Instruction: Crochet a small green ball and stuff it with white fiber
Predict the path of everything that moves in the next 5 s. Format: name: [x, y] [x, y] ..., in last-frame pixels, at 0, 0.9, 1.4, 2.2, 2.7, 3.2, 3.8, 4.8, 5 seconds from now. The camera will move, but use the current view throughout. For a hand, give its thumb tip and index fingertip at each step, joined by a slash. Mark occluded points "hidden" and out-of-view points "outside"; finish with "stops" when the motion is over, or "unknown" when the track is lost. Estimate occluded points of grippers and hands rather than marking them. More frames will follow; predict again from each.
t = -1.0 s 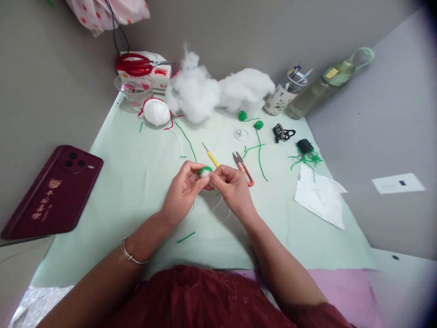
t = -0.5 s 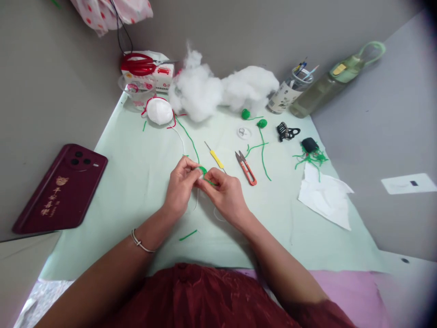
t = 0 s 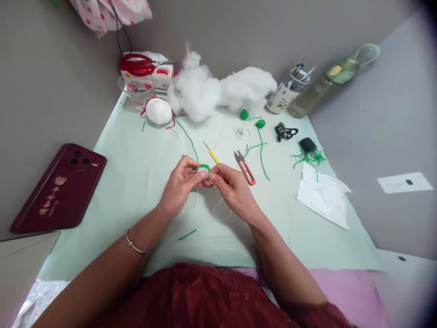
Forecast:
small green crochet ball: [203, 169] [206, 170] [204, 170] [203, 171] [204, 169] [202, 168] [198, 171] [193, 166] [192, 163]
yellow crochet hook: [213, 156] [213, 156] [213, 156] [213, 156] [213, 156] [213, 156] [213, 156] [223, 161] [212, 171]
left hand: [211, 171]/[200, 170] [213, 172]/[200, 170] [213, 169]/[198, 168] [212, 176]/[208, 168] [208, 172]/[210, 165] [207, 169]/[202, 168] [204, 168]/[201, 166] [199, 165]/[200, 163] [197, 163]/[199, 160]
right hand: [209, 173]/[211, 184] [207, 174]/[214, 183] [205, 178]/[207, 187] [204, 170]/[209, 187] [205, 170]/[208, 185] [204, 171]/[209, 186] [198, 184]/[191, 192] [222, 168]/[221, 164] [211, 173]/[202, 172]

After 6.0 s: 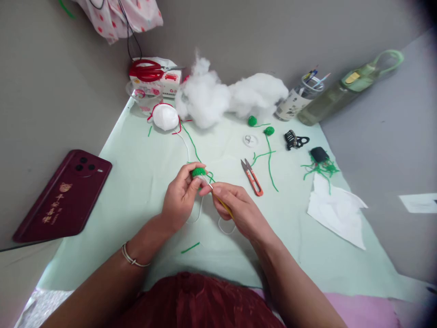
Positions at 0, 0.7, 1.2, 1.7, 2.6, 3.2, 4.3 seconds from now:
small green crochet ball: [199, 173] [199, 173] [206, 180] [195, 169] [210, 178] [209, 177] [200, 178]
yellow crochet hook: [224, 205] [227, 202] [216, 199] [226, 240] [221, 192] [222, 193] [229, 213]
left hand: [202, 175]/[204, 169] [203, 176]/[204, 169] [211, 180]/[213, 180] [201, 171]/[201, 168] [209, 180]/[215, 172] [212, 179]/[215, 172] [204, 182]/[202, 176]
right hand: [214, 185]/[202, 197] [214, 183]/[209, 196] [208, 196]/[206, 204] [195, 216]/[188, 232] [207, 181]/[210, 196] [208, 184]/[209, 197] [213, 191]/[203, 191]

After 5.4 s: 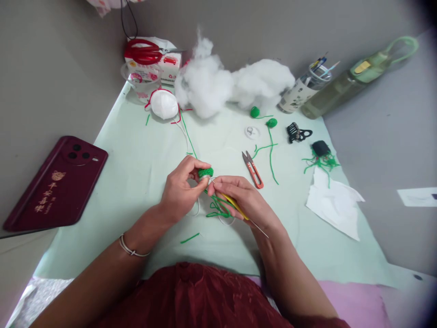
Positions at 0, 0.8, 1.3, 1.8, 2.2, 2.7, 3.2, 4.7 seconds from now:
small green crochet ball: [206, 173] [211, 175] [207, 171] [204, 170] [204, 168] [196, 159] [203, 166] [208, 175]
yellow crochet hook: [234, 205] [226, 209] [226, 203] [221, 206] [221, 204] [241, 188] [241, 180] [233, 199]
left hand: [206, 177]/[210, 171] [211, 177]/[215, 174] [206, 175]/[207, 169] [208, 173]/[202, 168] [207, 172]/[203, 168] [203, 164]/[190, 159] [210, 168]/[202, 161] [217, 178]/[212, 173]
right hand: [213, 183]/[210, 197] [211, 183]/[210, 197] [209, 182]/[206, 195] [206, 186]/[206, 201] [205, 184]/[199, 203] [231, 164]/[224, 178] [222, 165]/[224, 167] [232, 166]/[233, 195]

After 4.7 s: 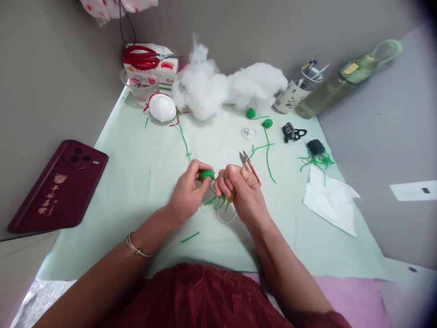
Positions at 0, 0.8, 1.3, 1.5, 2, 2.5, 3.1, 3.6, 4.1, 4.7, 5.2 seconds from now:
small green crochet ball: [207, 175] [207, 168] [207, 174] [207, 173] [207, 173] [206, 175] [211, 171] [206, 173] [210, 170] [196, 161] [172, 148]
yellow crochet hook: [231, 197] [229, 182] [230, 184] [226, 186] [230, 184] [229, 187] [232, 181] [224, 190] [230, 181] [227, 187] [267, 179]
left hand: [215, 178]/[211, 173] [211, 169]/[207, 166] [216, 174]/[209, 171] [215, 175]/[208, 170] [215, 172]/[210, 172] [212, 179]/[210, 172] [216, 177]/[211, 170] [214, 175]/[206, 170] [215, 174]/[208, 169] [202, 162]/[195, 156] [178, 146]/[171, 143]
right hand: [229, 165]/[231, 193] [208, 172]/[216, 186] [214, 179]/[216, 191] [211, 181]/[215, 194] [210, 178]/[216, 185] [212, 182]/[213, 192] [211, 173]/[218, 186] [210, 183]/[214, 191] [213, 174]/[218, 185] [214, 175]/[207, 183] [260, 155]/[239, 156]

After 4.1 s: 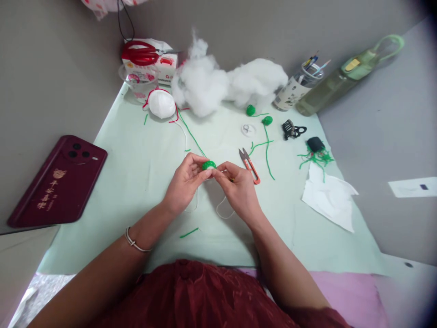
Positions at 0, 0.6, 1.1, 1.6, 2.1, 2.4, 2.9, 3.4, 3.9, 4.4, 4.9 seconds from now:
small green crochet ball: [208, 166] [195, 157] [170, 143] [141, 128] [157, 136] [180, 148] [157, 136] [164, 140] [199, 162] [190, 156] [200, 165]
yellow crochet hook: [229, 177] [226, 183] [265, 174] [289, 186] [304, 171] [222, 186] [328, 213] [339, 220] [238, 174] [301, 184] [223, 179]
clump of white fiber stuffing: [200, 82] [200, 82] [200, 82] [201, 76] [206, 95] stops
green yarn ball: hidden hidden hidden [173, 81] [173, 92] stops
left hand: [214, 170]/[206, 165] [200, 158]/[194, 152] [176, 141]/[169, 139] [144, 125]/[135, 122] [162, 133]/[154, 132] [186, 145]/[178, 143] [163, 134]/[157, 134] [171, 136]/[164, 137] [205, 165]/[199, 158] [197, 154]/[189, 151] [208, 165]/[206, 159]
right hand: [212, 170]/[216, 181] [212, 170]/[206, 179] [258, 150]/[238, 152] [279, 180]/[262, 195] [304, 139]/[287, 144] [203, 174]/[193, 187] [338, 230]/[329, 261] [427, 221]/[349, 234] [206, 169]/[210, 174] [292, 195]/[271, 203] [205, 174]/[212, 180]

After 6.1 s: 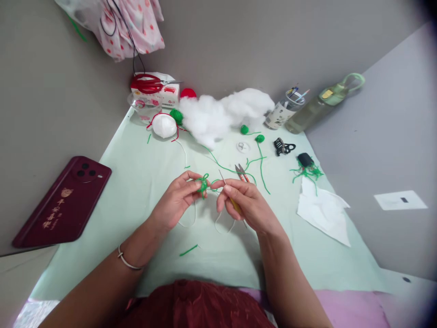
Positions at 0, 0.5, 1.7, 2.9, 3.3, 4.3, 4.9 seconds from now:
small green crochet ball: [202, 185] [204, 186] [202, 190] [209, 199] [208, 201] [227, 191] [231, 185]
yellow crochet hook: [236, 204] [239, 204] [261, 178] [244, 183] [234, 201] [256, 188] [259, 188]
left hand: [205, 182]/[201, 181] [205, 183]/[202, 183] [204, 186]/[200, 187] [215, 193]/[213, 194] [216, 190]/[216, 191] [218, 183]/[215, 180] [221, 188]/[228, 158]
right hand: [223, 185]/[211, 190] [227, 183]/[215, 185] [241, 170]/[232, 184] [223, 187]/[220, 188] [212, 198]/[205, 193] [235, 181]/[231, 179] [240, 177]/[235, 174]

